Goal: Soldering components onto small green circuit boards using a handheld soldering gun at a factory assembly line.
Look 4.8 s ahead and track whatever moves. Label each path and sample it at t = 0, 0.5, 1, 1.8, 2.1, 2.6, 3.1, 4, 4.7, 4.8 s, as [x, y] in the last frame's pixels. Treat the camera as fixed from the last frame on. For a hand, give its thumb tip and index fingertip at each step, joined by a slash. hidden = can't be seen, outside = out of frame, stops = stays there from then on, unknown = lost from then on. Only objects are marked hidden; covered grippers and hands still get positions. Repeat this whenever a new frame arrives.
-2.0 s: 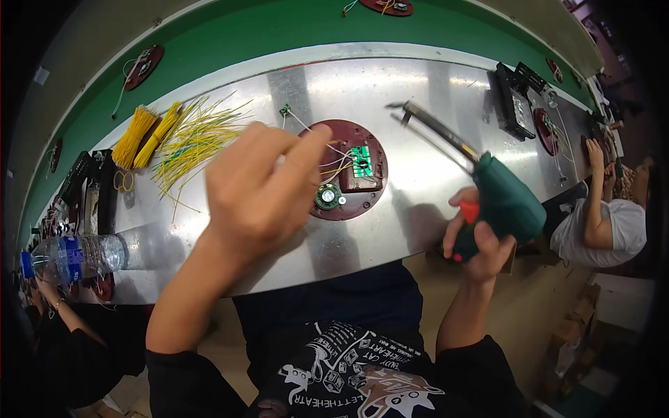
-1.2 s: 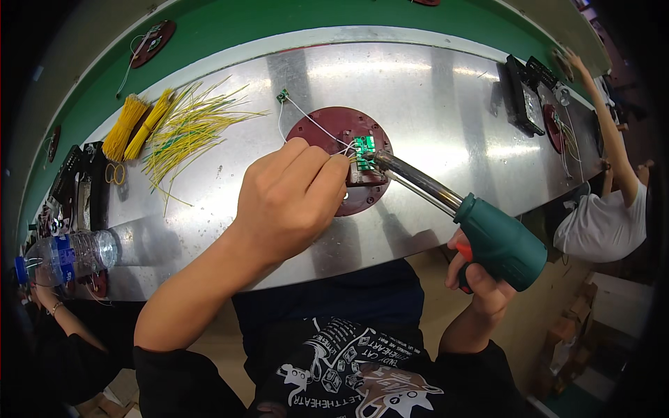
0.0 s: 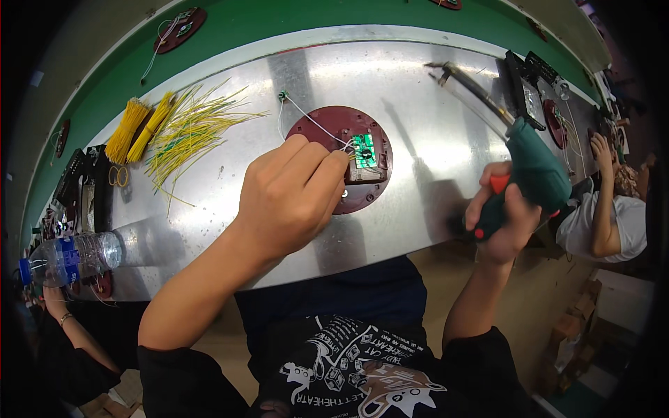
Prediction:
maroon disc with circuit board: [340, 159] [340, 159] [340, 159] [377, 42] outside stops
maroon disc with circuit board: [180, 30] [180, 30] [180, 30] [180, 30] outside outside [351, 158] [310, 173] stops
thin yellow wire: hidden hidden hidden hidden hidden hidden hidden hidden [203, 103] [218, 99]
left hand: [332, 172]/[338, 163] [335, 174]/[339, 166] [328, 168]/[332, 165] [361, 64]/[361, 34] outside outside [358, 182]/[344, 117] [186, 136]/[193, 127] [193, 110]/[195, 104] [202, 114]/[205, 108]
right hand: [515, 185]/[495, 164] [511, 175]/[493, 160] [502, 180]/[489, 161] [522, 180]/[510, 163] [519, 178]/[509, 161] [516, 174]/[503, 160] [520, 173]/[504, 160] [530, 170]/[512, 157] stops

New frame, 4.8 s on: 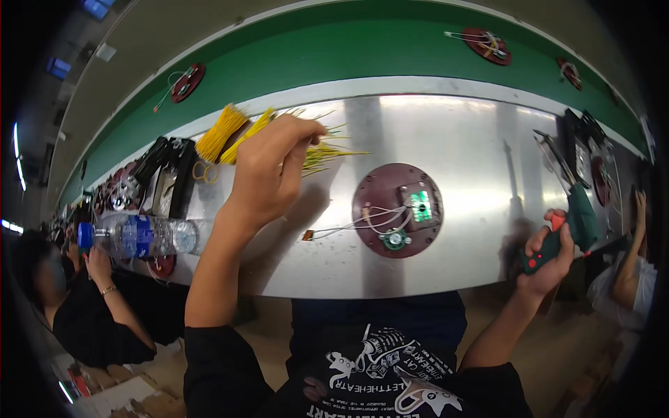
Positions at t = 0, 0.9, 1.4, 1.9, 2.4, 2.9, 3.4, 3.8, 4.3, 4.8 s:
green soldering gun: [580, 216] [523, 271] [525, 266] [532, 261] [546, 244] [545, 241] [546, 255] [529, 268] [529, 269] [563, 235]
thin yellow wire: [328, 132] [403, 210] [405, 212] [406, 210] [406, 210] [387, 213] [409, 209] stops
left hand: [311, 142]/[316, 138] [388, 222]/[390, 217] [393, 226]/[393, 214] [393, 229]/[392, 212] [394, 227]/[394, 212] [358, 199]/[359, 186] [389, 230]/[399, 212] [391, 226]/[398, 212] stops
right hand: [568, 225]/[555, 211] [498, 301]/[496, 255] [499, 294]/[502, 247] [506, 288]/[504, 248] [525, 271]/[519, 238] [525, 268]/[518, 236] [522, 281]/[516, 238] [504, 295]/[499, 256] [504, 298]/[501, 254] [538, 259]/[528, 219]

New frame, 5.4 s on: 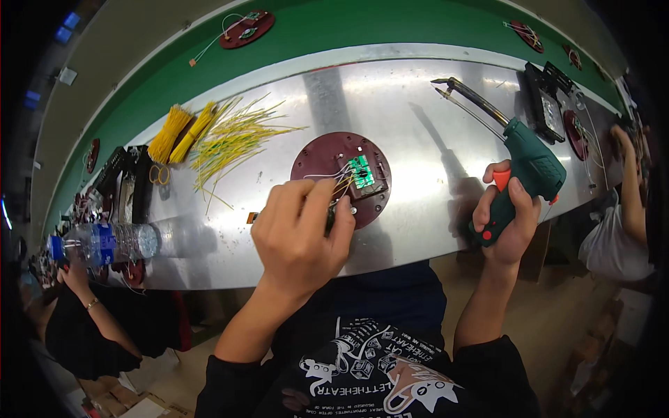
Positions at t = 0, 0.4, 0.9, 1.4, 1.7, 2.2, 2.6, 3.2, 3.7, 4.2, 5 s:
green soldering gun: [533, 159] [542, 163] [562, 187] [551, 179] [549, 182] [517, 184] [485, 166] [435, 144] [447, 136] [450, 131] [437, 145]
maroon disc with circuit board: [341, 181] [341, 181] [380, 31] [396, 5] stops
maroon disc with circuit board: [247, 29] [247, 29] [247, 29] [294, 15] [345, 27] [368, 104] stops
green solder wire spool: hidden hidden hidden hidden hidden hidden [507, 310] [398, 282] [396, 287] [395, 287] [402, 280]
left hand: [337, 199]/[333, 184] [338, 181]/[332, 144] [367, 22]/outside [298, 25]/[282, 13] [336, 39]/[326, 24] [439, 237]/[444, 196] [468, 234]/[450, 207] [426, 204]/[408, 181] [441, 206]/[417, 200] [444, 208]/[415, 204] [440, 217]/[410, 195]
right hand: [519, 177]/[497, 167] [528, 178]/[505, 166] [542, 190]/[528, 174] [532, 186]/[518, 174] [532, 187]/[518, 173] [509, 199]/[492, 157] [479, 286]/[486, 275] [399, 286]/[398, 289] [395, 283]/[390, 288] [390, 285]/[388, 290] [389, 282]/[391, 282]

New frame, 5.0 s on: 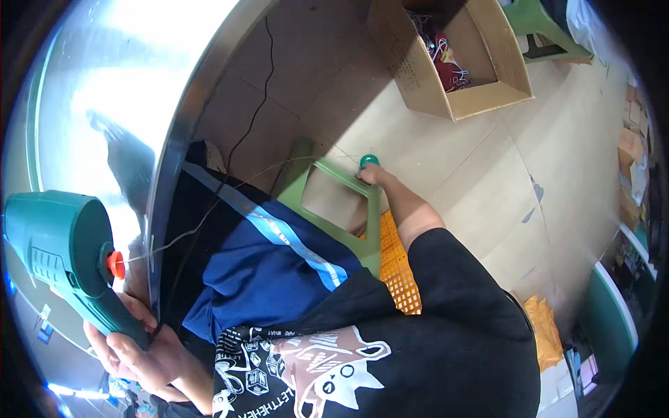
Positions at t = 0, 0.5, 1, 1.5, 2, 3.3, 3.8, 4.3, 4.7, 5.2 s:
green soldering gun: [61, 240] [68, 232] [105, 189] hidden hidden hidden hidden hidden hidden hidden
green solder wire spool: [369, 163] [374, 151] hidden hidden hidden hidden hidden hidden hidden hidden
left hand: [99, 333]/[98, 296] [109, 334]/[92, 293] [154, 298]/[128, 266] outside/[101, 393] [68, 271]/[59, 263] [88, 279]/[84, 281] [85, 278]/[81, 278] [74, 299]/[71, 298] [75, 287]/[74, 284] [83, 276]/[80, 274]
right hand: [355, 176]/[361, 172] [355, 171]/[362, 160] [315, 239]/[315, 234] unknown

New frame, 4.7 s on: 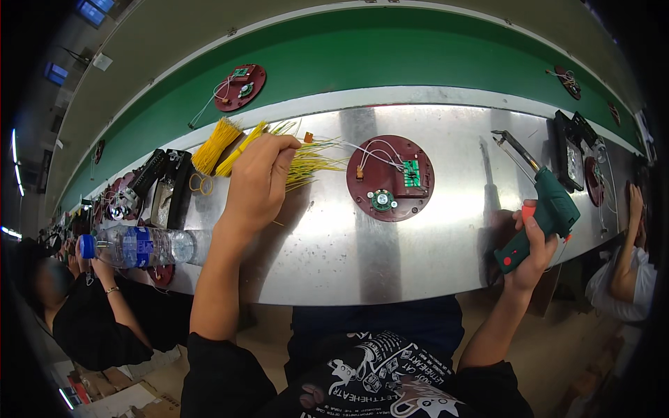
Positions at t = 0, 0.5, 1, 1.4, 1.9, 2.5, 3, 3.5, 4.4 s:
green soldering gun: [555, 204] [554, 203] [563, 211] [539, 234] [523, 250] [523, 250] [521, 253] [523, 273] [508, 254]
thin yellow wire: hidden hidden [315, 148] [389, 169] [397, 175] [398, 174] [396, 171] stops
left hand: [293, 151]/[292, 147] [302, 160]/[301, 154] [303, 152]/[301, 145] [374, 173]/[376, 167] [389, 179]/[388, 172] stops
right hand: [532, 220]/[531, 201] [530, 219]/[530, 201] [537, 228]/[543, 201] [503, 257]/[505, 211] [493, 274]/[498, 230] [486, 275]/[497, 232] [486, 275]/[494, 231] [481, 280]/[491, 245] [472, 277]/[481, 238]

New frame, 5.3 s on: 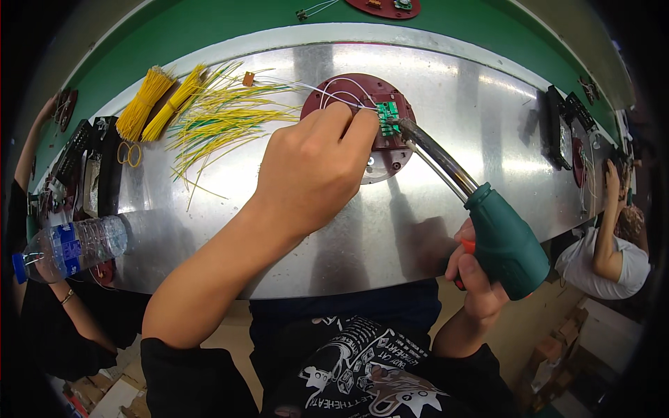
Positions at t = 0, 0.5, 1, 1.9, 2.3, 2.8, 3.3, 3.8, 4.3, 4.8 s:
green soldering gun: [506, 240] [510, 231] [575, 252] [562, 260] [588, 265] [634, 240] hidden hidden [635, 235] [555, 190]
maroon disc with circuit board: [359, 127] [359, 127] [359, 127] [359, 127] [359, 127] [366, 141] [383, 90] outside stops
maroon disc with circuit board: [384, 6] [384, 6] [384, 6] [384, 6] [384, 6] [384, 6] [384, 6] [497, 32] [486, 32] [418, 184]
thin yellow wire: [378, 123] [379, 123] [380, 124] [335, 106] [328, 105] [337, 127] hidden hidden hidden hidden
left hand: [357, 139]/[359, 133] [357, 140]/[359, 134] [356, 145]/[359, 137] [330, 119]/[331, 105] [325, 115]/[321, 99] [335, 134]/[331, 103] [360, 99]/[368, 52] [492, 15]/outside [460, 4]/outside [356, 138]/[364, 116]
right hand: [460, 258]/[469, 226] [469, 257]/[476, 208] [540, 255]/[543, 226] [537, 272]/[544, 256] [587, 259]/[583, 251] [622, 223]/[617, 213] [644, 202]/[637, 189] unknown

